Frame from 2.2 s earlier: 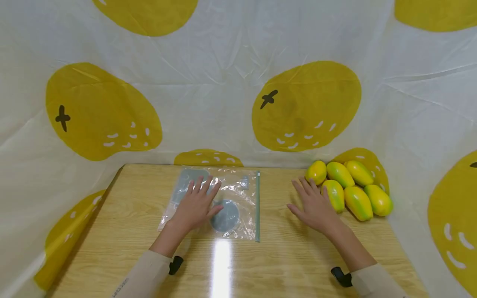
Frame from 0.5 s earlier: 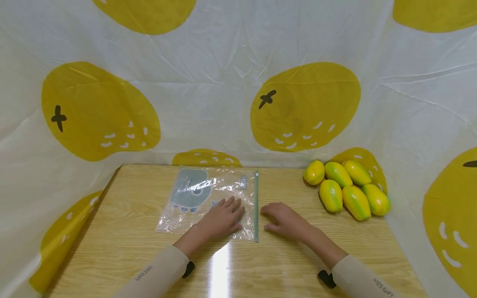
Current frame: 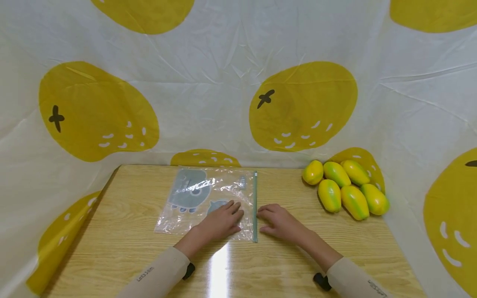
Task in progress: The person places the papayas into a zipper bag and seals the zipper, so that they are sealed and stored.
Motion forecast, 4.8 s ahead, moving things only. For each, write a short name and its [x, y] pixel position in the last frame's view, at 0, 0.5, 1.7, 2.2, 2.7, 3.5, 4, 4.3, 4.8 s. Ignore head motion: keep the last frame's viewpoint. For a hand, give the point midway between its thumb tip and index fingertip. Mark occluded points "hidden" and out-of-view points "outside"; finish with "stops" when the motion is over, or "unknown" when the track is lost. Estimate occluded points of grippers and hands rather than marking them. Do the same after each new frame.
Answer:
left hand: [246, 222] [246, 222] [250, 214] [254, 213] [253, 213] [248, 207] stops

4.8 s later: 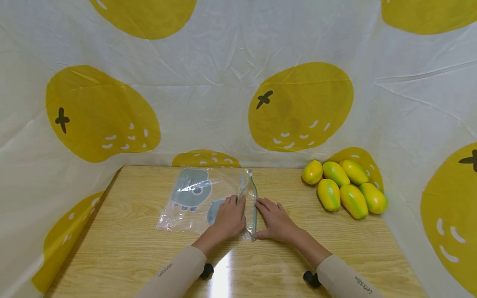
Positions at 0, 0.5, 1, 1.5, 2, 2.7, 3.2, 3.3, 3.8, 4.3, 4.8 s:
left hand: [248, 205] [246, 207] [247, 208] [254, 212] stops
right hand: [258, 220] [258, 220] [259, 215] [260, 204] [260, 203] [259, 203] [259, 203] [260, 203] [276, 193] [315, 182] [329, 184]

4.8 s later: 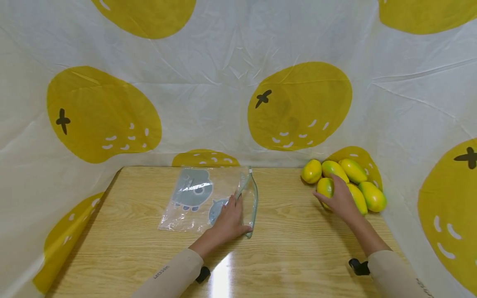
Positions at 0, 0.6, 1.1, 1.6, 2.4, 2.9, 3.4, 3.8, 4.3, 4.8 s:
yellow-green papaya: [327, 193] [324, 195] [323, 196] [321, 195] [298, 185] [275, 187] [261, 191] [257, 193] [254, 193] [250, 192]
right hand: [329, 183] [328, 191] [328, 195] [325, 193] [304, 185] [282, 188] [266, 192] stops

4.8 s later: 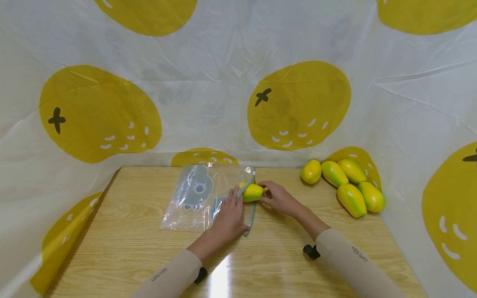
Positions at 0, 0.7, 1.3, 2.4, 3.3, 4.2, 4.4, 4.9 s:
yellow-green papaya: [250, 192] [241, 189] [237, 187] stops
yellow-green papaya: [352, 200] [352, 200] [352, 200] [352, 200] [347, 201] [340, 198] [334, 197] [312, 192]
right hand: [263, 193] [258, 192] [257, 192] [343, 182] [349, 194] [345, 198] [339, 196] [317, 191]

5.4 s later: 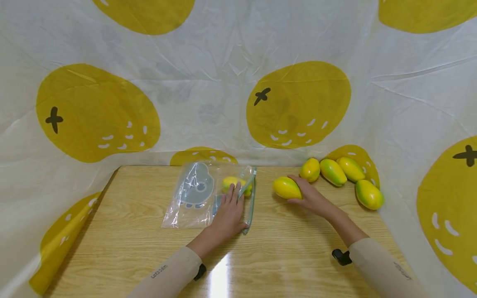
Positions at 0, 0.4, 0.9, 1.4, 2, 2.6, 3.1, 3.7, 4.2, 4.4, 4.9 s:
yellow-green papaya: [238, 186] [238, 186] [238, 186] [227, 185] [219, 185] [211, 187] [206, 189] stops
yellow-green papaya: [288, 189] [273, 190] [265, 191] [258, 193] [251, 192] [243, 189] [239, 185] stops
right hand: [294, 188] [281, 190] [276, 192] [268, 193] [261, 192] [260, 191] [261, 186] [282, 184] [323, 178] [342, 175] [367, 181]

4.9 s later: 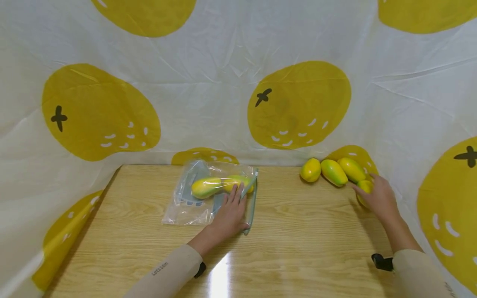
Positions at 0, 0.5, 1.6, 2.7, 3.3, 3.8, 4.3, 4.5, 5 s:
yellow-green papaya: [206, 187] [206, 187] [206, 187] [206, 187] [206, 187] [200, 188] [197, 187] stops
yellow-green papaya: [239, 185] [239, 185] [239, 185] [239, 185] [239, 185] [230, 184] [226, 183] [225, 184] [219, 183]
yellow-green papaya: [367, 194] [366, 193] [354, 192] [294, 191] [270, 191] [262, 193] [258, 193] [256, 192] [251, 193]
right hand: [368, 180] [372, 190] [361, 193] [300, 191] [280, 191] [270, 192] [268, 193] [270, 191] [264, 193]

